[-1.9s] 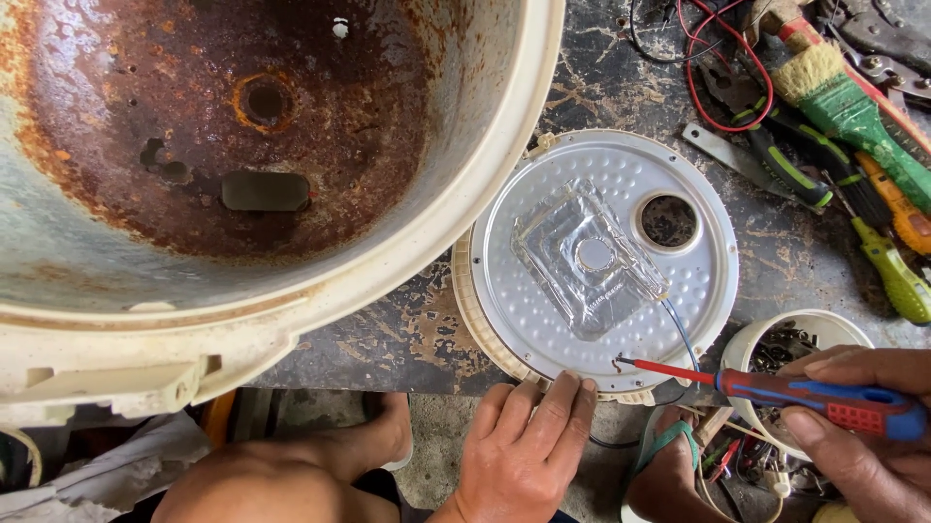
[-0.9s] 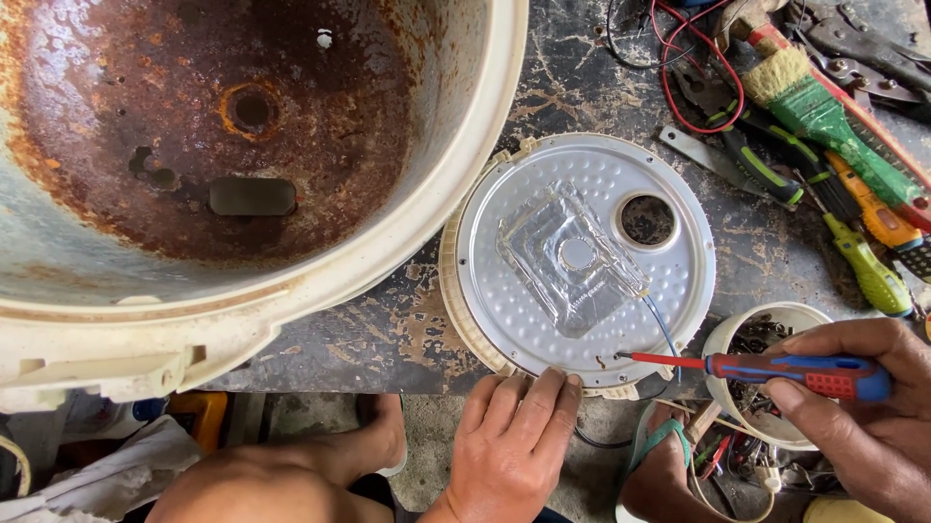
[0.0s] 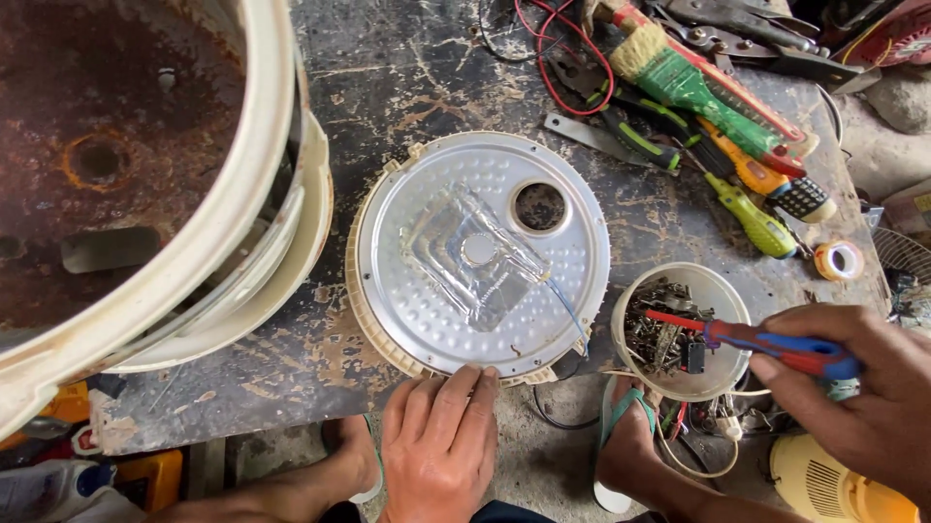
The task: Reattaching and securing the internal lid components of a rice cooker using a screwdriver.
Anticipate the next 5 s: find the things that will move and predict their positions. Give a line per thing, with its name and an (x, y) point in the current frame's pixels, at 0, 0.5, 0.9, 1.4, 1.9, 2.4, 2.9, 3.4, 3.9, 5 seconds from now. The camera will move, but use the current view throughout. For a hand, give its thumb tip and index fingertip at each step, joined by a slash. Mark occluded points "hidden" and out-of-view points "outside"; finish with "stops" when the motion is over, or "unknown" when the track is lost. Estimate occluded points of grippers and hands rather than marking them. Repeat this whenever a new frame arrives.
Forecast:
red and blue screwdriver: (749, 338) (772, 370) (741, 347) (768, 355) (782, 342) (776, 355) (762, 353) (759, 353) (749, 349) (735, 361)
right hand: (757, 363)/(774, 323) (777, 394)/(794, 350) (749, 376)/(765, 340) (772, 372)/(792, 343) (781, 364)/(804, 329) (776, 367)/(790, 348) (763, 371)/(774, 336) (762, 367)/(776, 340) (755, 367)/(768, 340) (745, 370)/(756, 353)

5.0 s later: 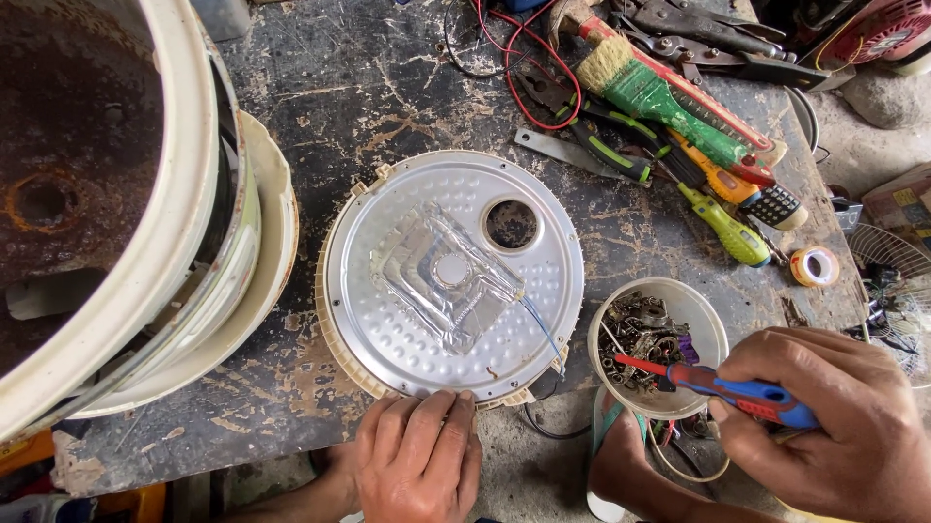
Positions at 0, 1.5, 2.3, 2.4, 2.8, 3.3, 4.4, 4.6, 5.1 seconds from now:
red and blue screwdriver: (706, 382) (709, 359) (686, 349) (687, 349) (680, 349) (690, 349) (688, 357) stops
left hand: (466, 426)/(473, 401) (462, 419)/(465, 402) (486, 410)/(470, 383) stops
right hand: (716, 391)/(725, 374) (729, 387)/(735, 349) (700, 369)/(712, 338) (699, 368)/(712, 339) (695, 367)/(702, 340) (706, 367)/(716, 338) (702, 381)/(712, 343) stops

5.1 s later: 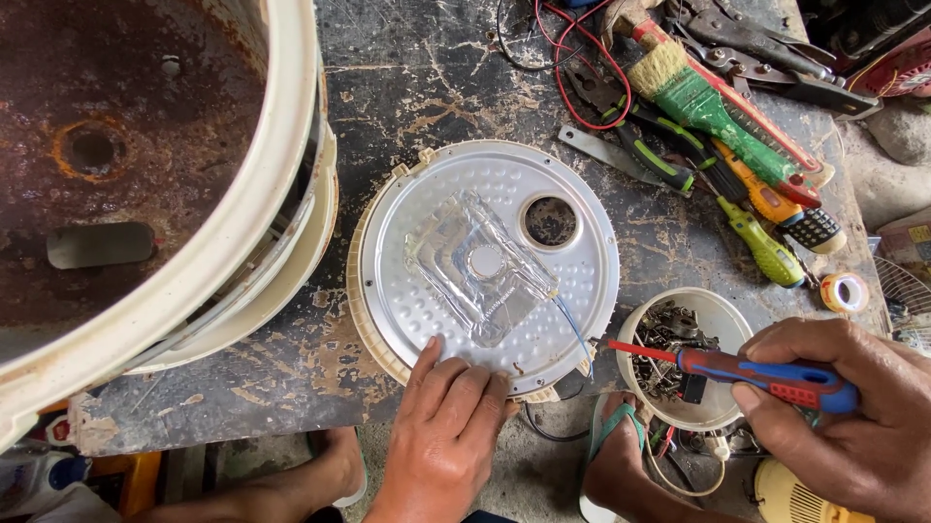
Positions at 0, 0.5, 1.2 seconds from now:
red and blue screwdriver: (727, 368) (715, 371) (684, 346)
right hand: (743, 396)/(756, 354) (720, 406)/(735, 355) (645, 368)/(679, 344)

